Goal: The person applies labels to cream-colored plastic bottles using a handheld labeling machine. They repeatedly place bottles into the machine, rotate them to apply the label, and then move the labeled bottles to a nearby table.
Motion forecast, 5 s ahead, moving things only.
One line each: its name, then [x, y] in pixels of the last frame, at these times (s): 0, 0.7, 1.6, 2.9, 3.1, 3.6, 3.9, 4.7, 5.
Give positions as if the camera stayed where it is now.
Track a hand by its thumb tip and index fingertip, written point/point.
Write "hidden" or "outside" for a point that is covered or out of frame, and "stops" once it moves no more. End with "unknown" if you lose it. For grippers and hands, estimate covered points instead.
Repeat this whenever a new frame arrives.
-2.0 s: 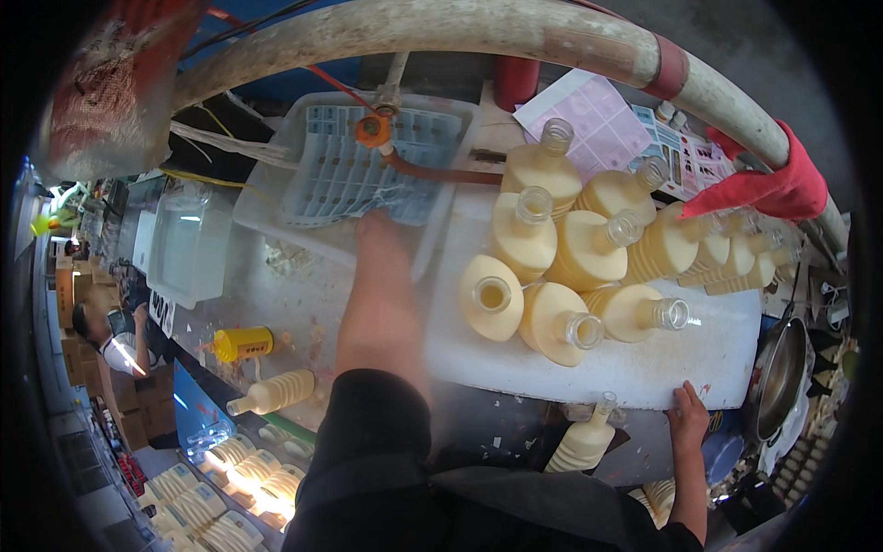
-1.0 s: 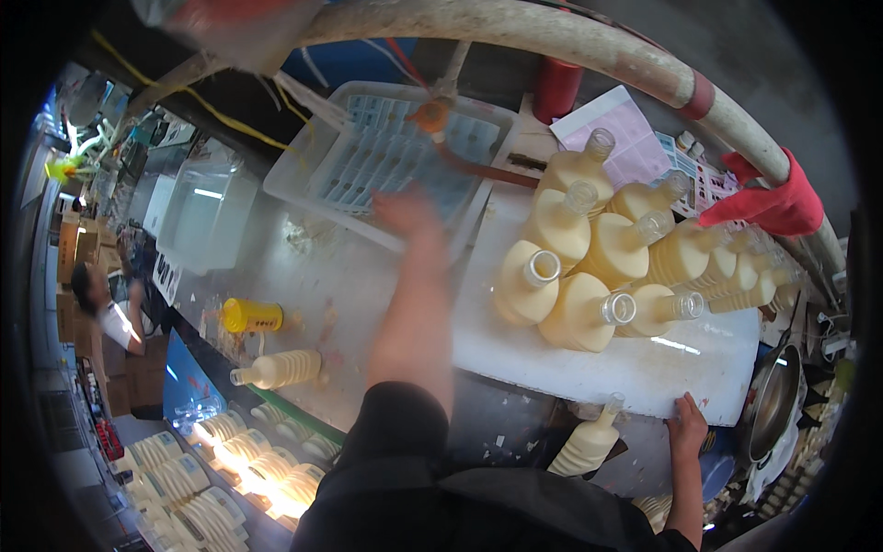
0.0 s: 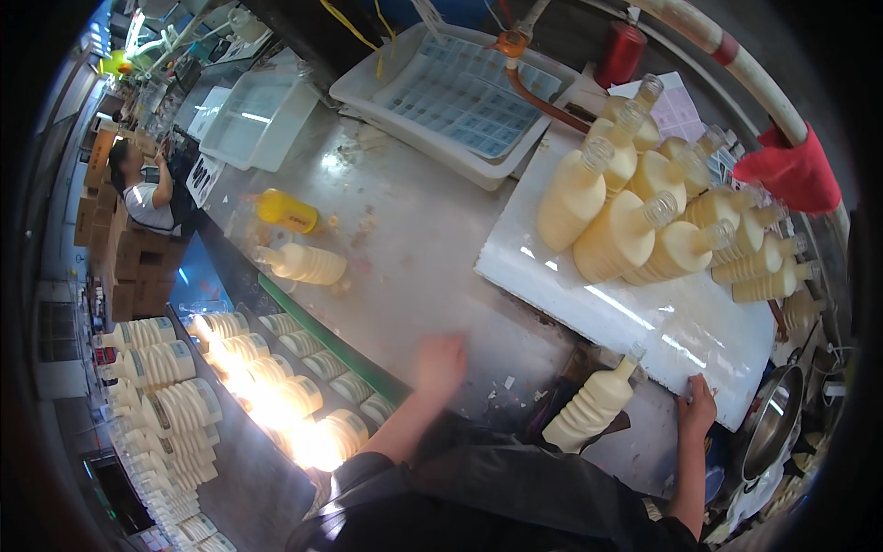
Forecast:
left hand: [458, 353]/[460, 336] [477, 400]/[471, 372] [455, 407]/[456, 392] [457, 342]/[456, 308] [459, 332]/[453, 304] [450, 341]/[442, 294] stops
right hand: [681, 404]/[695, 380] [671, 397]/[683, 376] [666, 398]/[680, 378] [670, 400]/[685, 367] [671, 393]/[683, 365] [676, 376]/[680, 355] [675, 379]/[680, 355] [667, 392]/[677, 360] [662, 393]/[678, 359]

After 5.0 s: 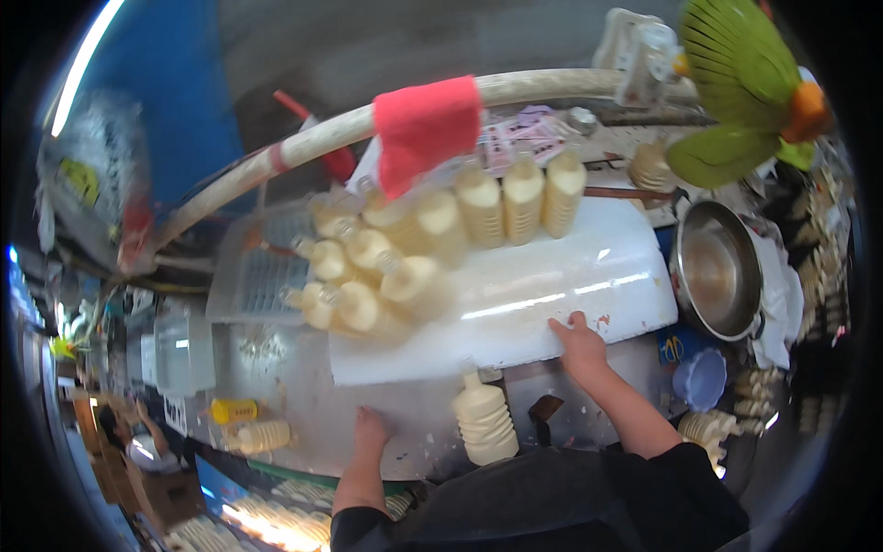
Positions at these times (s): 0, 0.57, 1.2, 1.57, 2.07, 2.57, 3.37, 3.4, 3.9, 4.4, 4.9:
left hand: [392, 428]/[363, 404] [387, 423]/[371, 407] [386, 419]/[375, 403] [387, 418]/[377, 402] [391, 423]/[376, 404] [389, 420]/[372, 402] [384, 428]/[361, 406] [385, 429]/[361, 406] [370, 434]/[348, 402] [362, 434]/[347, 405] [357, 435]/[345, 427]
right hand: [567, 357]/[555, 323] [573, 357]/[562, 317] [578, 355]/[567, 315] [581, 354]/[568, 314] [582, 354]/[569, 315] [581, 354]/[569, 315] [570, 359]/[562, 327] [571, 361]/[564, 331] [569, 526]/[572, 519] [532, 482]/[528, 478] [529, 455]/[526, 454]

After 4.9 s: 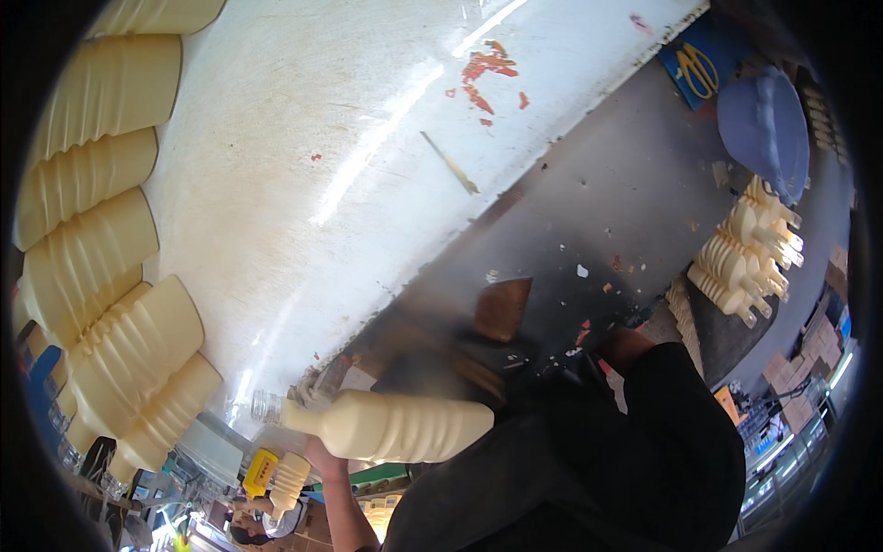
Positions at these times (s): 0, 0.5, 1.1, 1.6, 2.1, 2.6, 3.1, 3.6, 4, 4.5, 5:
left hand: [342, 426]/[328, 423] [342, 434]/[329, 430] [361, 425]/[316, 413] [357, 414]/[316, 405] [334, 403]/[312, 401] [389, 419]/[353, 411] [420, 433]/[384, 425] [418, 416]/[388, 415] [407, 415]/[377, 423] [404, 411]/[376, 413] [403, 405]/[383, 404]
right hand: [547, 285]/[544, 281] [545, 266]/[542, 263] [608, 268]/[606, 265] unknown

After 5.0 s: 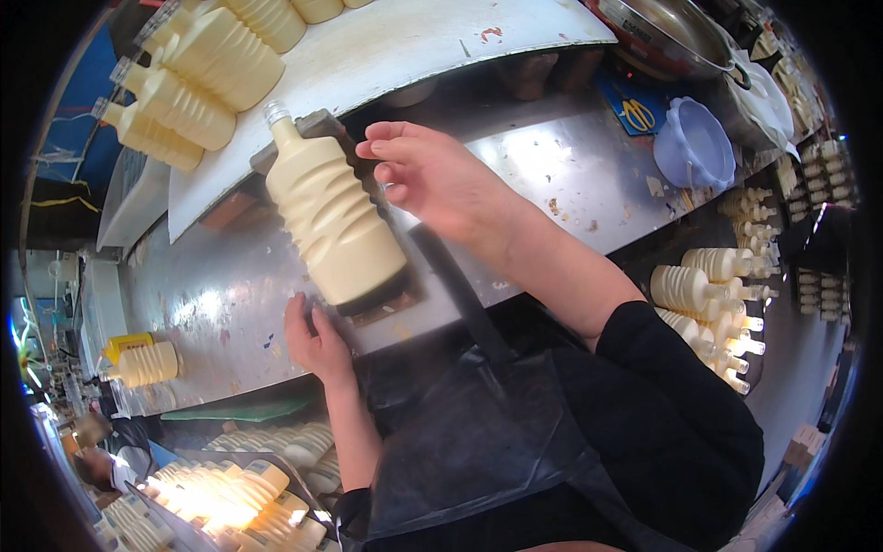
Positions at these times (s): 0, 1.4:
right hand: [375, 145]/[372, 135] [354, 75]/[349, 83]

